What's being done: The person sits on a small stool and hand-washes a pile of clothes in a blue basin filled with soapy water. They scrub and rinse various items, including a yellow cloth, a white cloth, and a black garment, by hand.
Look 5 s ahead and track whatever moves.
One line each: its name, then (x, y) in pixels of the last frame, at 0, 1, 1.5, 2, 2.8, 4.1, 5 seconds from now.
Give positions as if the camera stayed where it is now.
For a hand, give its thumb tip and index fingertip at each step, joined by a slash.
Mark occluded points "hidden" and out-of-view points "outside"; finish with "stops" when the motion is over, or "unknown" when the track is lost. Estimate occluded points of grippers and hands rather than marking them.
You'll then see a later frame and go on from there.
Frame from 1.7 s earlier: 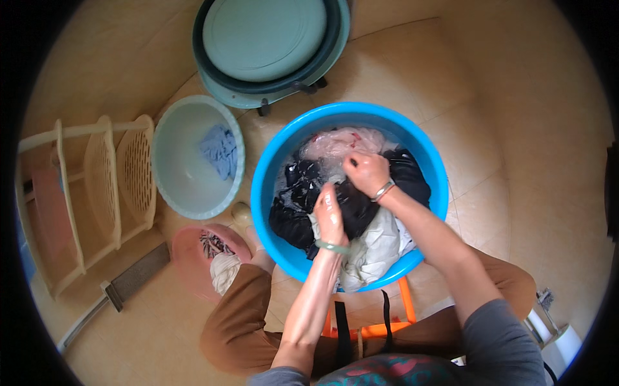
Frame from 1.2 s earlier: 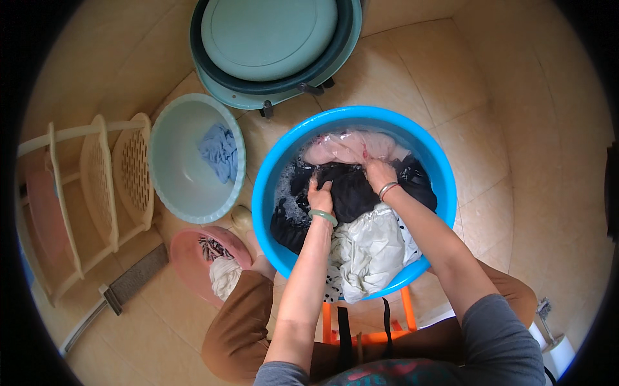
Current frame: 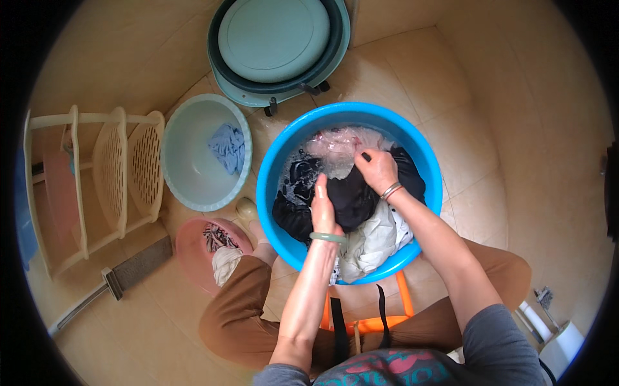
black garment: (351, 198) (341, 204) (375, 192) (357, 186) (344, 184) (338, 211) (401, 205)
left hand: (313, 177)/(324, 174) (326, 208)/(314, 165) (289, 200)/(285, 173) (293, 191)/(286, 170) (324, 202)/(331, 185) (321, 213)/(320, 189) (408, 242)/(417, 201)
right hand: (354, 153)/(358, 156) (359, 203)/(363, 189) (453, 168)/(453, 155) (429, 172)/(426, 164) (383, 184)/(371, 152) (374, 190)/(363, 183) (373, 192)/(361, 183)

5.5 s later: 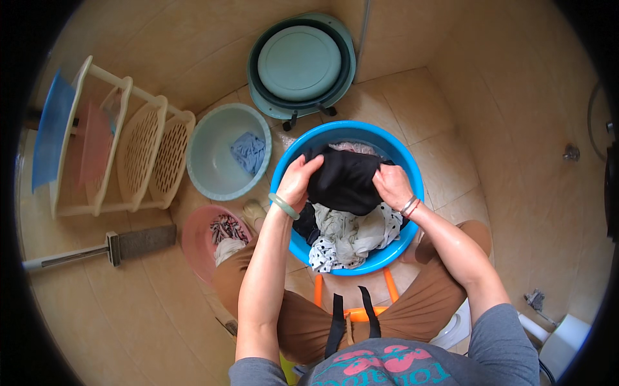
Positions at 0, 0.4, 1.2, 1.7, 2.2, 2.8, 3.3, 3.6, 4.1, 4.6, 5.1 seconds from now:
black garment: (344, 180) (363, 176) (330, 168) (349, 176) (329, 184) (349, 196) (353, 182) (373, 169) (348, 171) (360, 164) (362, 150)
left hand: (320, 159)/(324, 153) (357, 201)/(350, 178) (287, 141)/(286, 136) (295, 171)/(292, 157) (272, 155)/(307, 148) (338, 179)/(333, 147) (338, 174)/(324, 157) (332, 188)/(326, 186) (287, 163)/(282, 167) (339, 152)/(338, 150) (350, 197)/(339, 154)
right hand: (371, 170)/(375, 176) (376, 152)/(374, 158) (361, 172)/(363, 166) (398, 157)/(398, 155) (350, 234)/(350, 228) (354, 170)/(347, 178) (373, 161)/(361, 145) (426, 127)/(417, 113) (398, 175)/(396, 146) (383, 160)/(380, 130) (372, 123)/(363, 113)

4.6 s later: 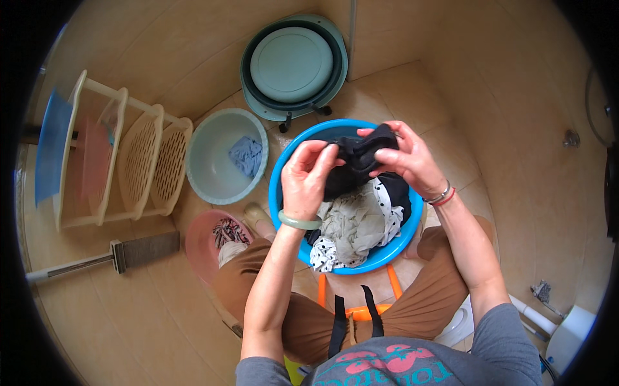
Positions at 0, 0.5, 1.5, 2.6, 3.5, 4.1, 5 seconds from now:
black garment: (354, 162) (356, 148) (345, 188) (343, 176) (338, 187) (344, 179) (333, 176)
left hand: (332, 151)/(331, 149) (349, 195)/(336, 153) (335, 187)/(333, 174) (336, 187)/(341, 185) (330, 171)/(329, 165) (331, 172)/(338, 176) (327, 177)/(323, 175)
right hand: (377, 157)/(373, 127) (359, 120)/(350, 111) (352, 185)/(351, 182) (329, 198)/(333, 194) (330, 215)/(332, 207) (353, 170)/(356, 171) (350, 184)/(340, 167)

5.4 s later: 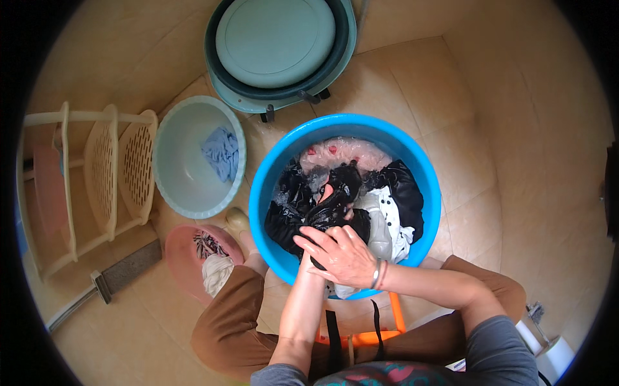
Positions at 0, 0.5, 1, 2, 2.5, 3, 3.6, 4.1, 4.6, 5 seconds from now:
black garment: (338, 201) (344, 211) (339, 185) (331, 201) (336, 181) (333, 184) (335, 202) (338, 181) stops
left hand: (321, 185)/(344, 194) (325, 195)/(329, 192) (320, 178)/(312, 172) (320, 195)/(329, 189) (320, 186)/(307, 178) (330, 175)/(320, 164) (313, 186)/(325, 184) (307, 188)/(308, 182) (340, 191)/(333, 170) (336, 184)/(328, 166)
right hand: (317, 266)/(303, 242) (348, 188)/(349, 188) (355, 175)/(345, 166) (312, 236)/(318, 222) (360, 186)/(350, 171) (353, 203)/(337, 195) (306, 244)/(314, 239) (360, 168)/(361, 159) (352, 182)/(344, 164) (347, 177)/(344, 169)

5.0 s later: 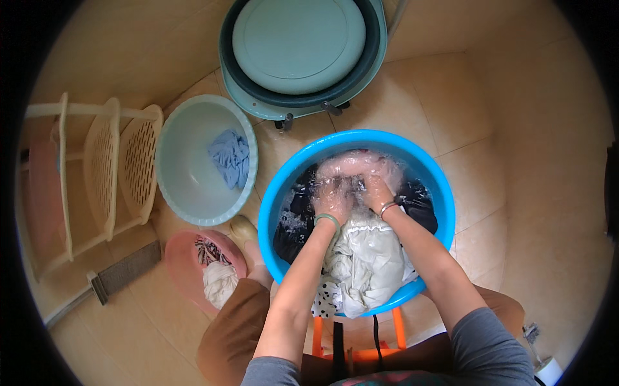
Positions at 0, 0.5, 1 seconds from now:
black garment: (352, 190) (366, 238) (398, 271)
left hand: (350, 197)/(342, 177) (326, 215)/(367, 201) (392, 265)/(413, 266)
right hand: (361, 189)/(358, 180) (381, 276)/(384, 269) (412, 220)/(386, 222)

